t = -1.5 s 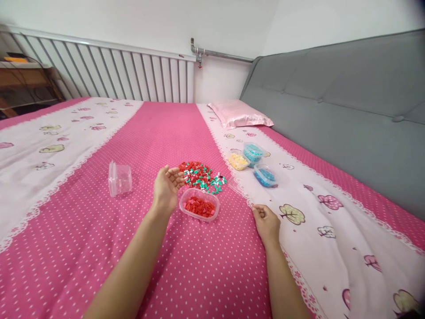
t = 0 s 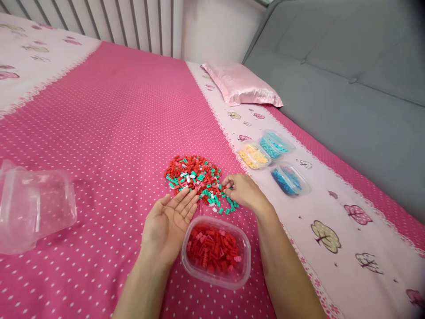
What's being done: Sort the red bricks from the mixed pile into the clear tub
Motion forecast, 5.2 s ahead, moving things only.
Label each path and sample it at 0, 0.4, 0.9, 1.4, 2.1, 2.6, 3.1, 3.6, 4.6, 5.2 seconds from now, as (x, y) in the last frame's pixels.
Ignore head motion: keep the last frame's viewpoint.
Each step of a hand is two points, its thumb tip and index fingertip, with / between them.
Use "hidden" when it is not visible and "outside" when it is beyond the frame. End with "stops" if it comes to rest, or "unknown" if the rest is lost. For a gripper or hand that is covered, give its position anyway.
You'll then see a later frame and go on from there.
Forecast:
right hand: (228, 191)/(222, 188) (233, 188)/(228, 188) (235, 191)/(227, 190) (228, 188)/(221, 184) (231, 179)/(224, 175) (225, 190)/(224, 188) (228, 189)/(228, 191) (205, 192)/(204, 191) (225, 189)/(221, 187) (228, 183)/(224, 174)

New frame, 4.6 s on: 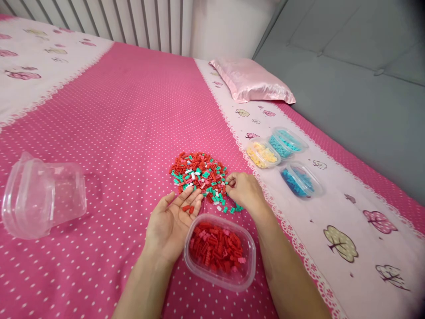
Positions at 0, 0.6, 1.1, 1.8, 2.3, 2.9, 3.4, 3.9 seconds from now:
right hand: (230, 187)/(226, 185) (234, 180)/(229, 172) (229, 179)/(223, 171) (230, 181)/(225, 178) (230, 189)/(226, 189) (226, 192)/(223, 187) (227, 188)/(226, 187) (207, 192)/(201, 191)

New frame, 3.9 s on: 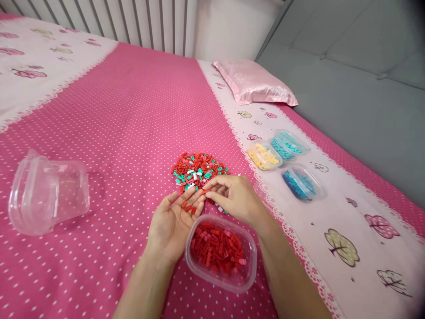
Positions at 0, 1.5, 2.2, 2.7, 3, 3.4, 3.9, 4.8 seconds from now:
right hand: (208, 193)/(203, 191) (238, 196)/(234, 195) (227, 190)/(226, 189) (230, 186)/(227, 187) (214, 188)/(210, 186) (202, 194)/(196, 191) (235, 191)/(230, 192) (233, 193)/(233, 193)

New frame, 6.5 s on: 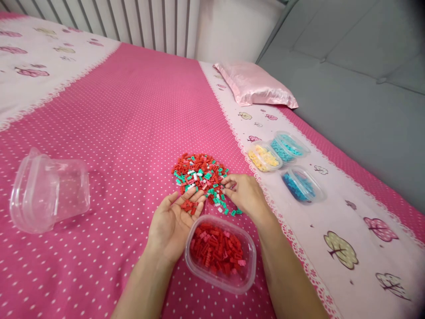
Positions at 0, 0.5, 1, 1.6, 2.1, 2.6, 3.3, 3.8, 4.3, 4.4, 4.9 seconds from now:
right hand: (226, 190)/(221, 184) (225, 190)/(222, 188) (230, 178)/(227, 176) (204, 193)/(196, 190) (236, 181)/(231, 177) (229, 188)/(225, 180) (233, 185)/(231, 182) (214, 191)/(211, 185) (207, 196)/(202, 191) (206, 197)/(199, 191) (231, 186)/(224, 183)

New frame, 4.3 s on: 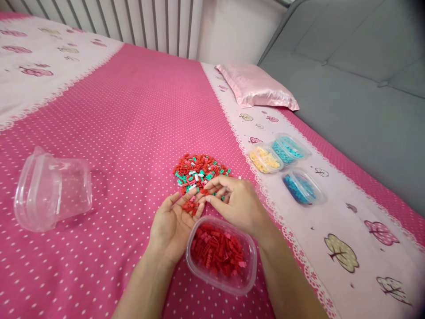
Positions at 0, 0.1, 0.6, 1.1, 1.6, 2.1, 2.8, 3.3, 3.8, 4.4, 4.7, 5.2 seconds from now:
right hand: (208, 197)/(204, 192) (207, 197)/(201, 192) (232, 187)/(225, 184) (235, 189)/(230, 189) (236, 195)/(231, 195) (229, 193)/(226, 192) (219, 191)/(218, 189) (201, 201)/(200, 200) (233, 183)/(226, 180) (226, 189)/(226, 185) (226, 189)/(224, 186) (230, 186)/(228, 184)

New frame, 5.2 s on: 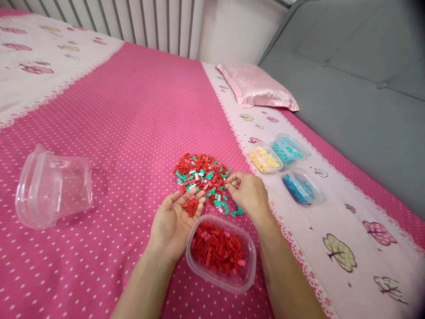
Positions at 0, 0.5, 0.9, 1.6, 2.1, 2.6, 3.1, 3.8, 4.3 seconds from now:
right hand: (230, 185)/(228, 183) (212, 188)/(208, 183) (206, 192)/(201, 183) (229, 194)/(225, 192) (222, 198)/(219, 196) (222, 202)/(219, 195) (228, 194)/(226, 193) (218, 189)/(216, 184) (203, 197)/(200, 191)

